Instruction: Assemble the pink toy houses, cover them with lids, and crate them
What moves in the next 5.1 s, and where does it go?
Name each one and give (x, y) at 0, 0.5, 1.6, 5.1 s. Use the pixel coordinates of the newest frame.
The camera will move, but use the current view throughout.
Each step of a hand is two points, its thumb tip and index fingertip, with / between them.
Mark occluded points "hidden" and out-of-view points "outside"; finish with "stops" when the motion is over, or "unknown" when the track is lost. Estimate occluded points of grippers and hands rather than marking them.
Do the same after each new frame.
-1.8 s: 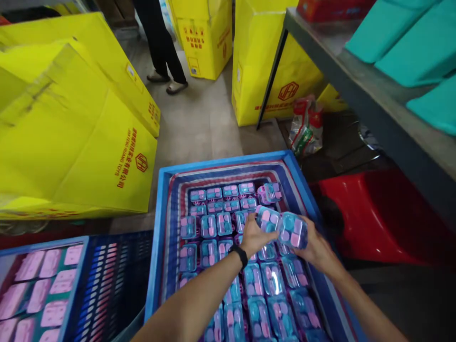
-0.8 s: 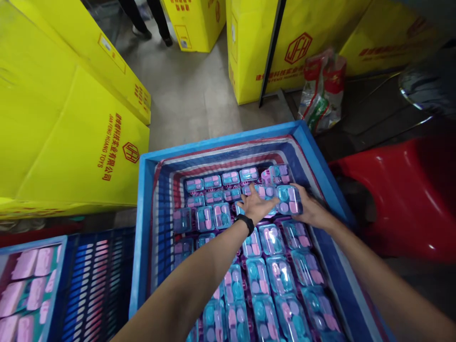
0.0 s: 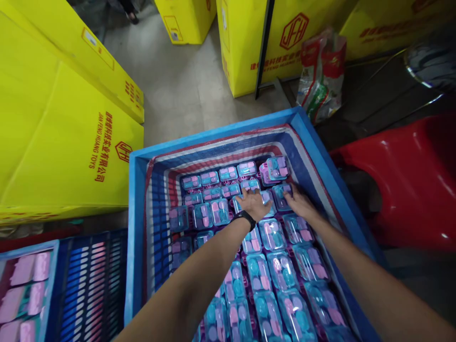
left hand: (272, 202)/(258, 193) (262, 201)/(250, 193) unknown

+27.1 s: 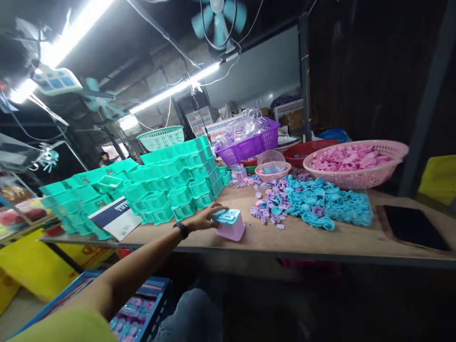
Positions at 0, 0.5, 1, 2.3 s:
pink toy house with blue top: (229, 224) (221, 206) (205, 196) (205, 196)
pink toy house with blue top: hidden hidden (245, 231) (218, 222)
left hand: (220, 226)/(228, 210) (222, 208)/(228, 205) (212, 219)/(219, 212) (219, 211)/(222, 208)

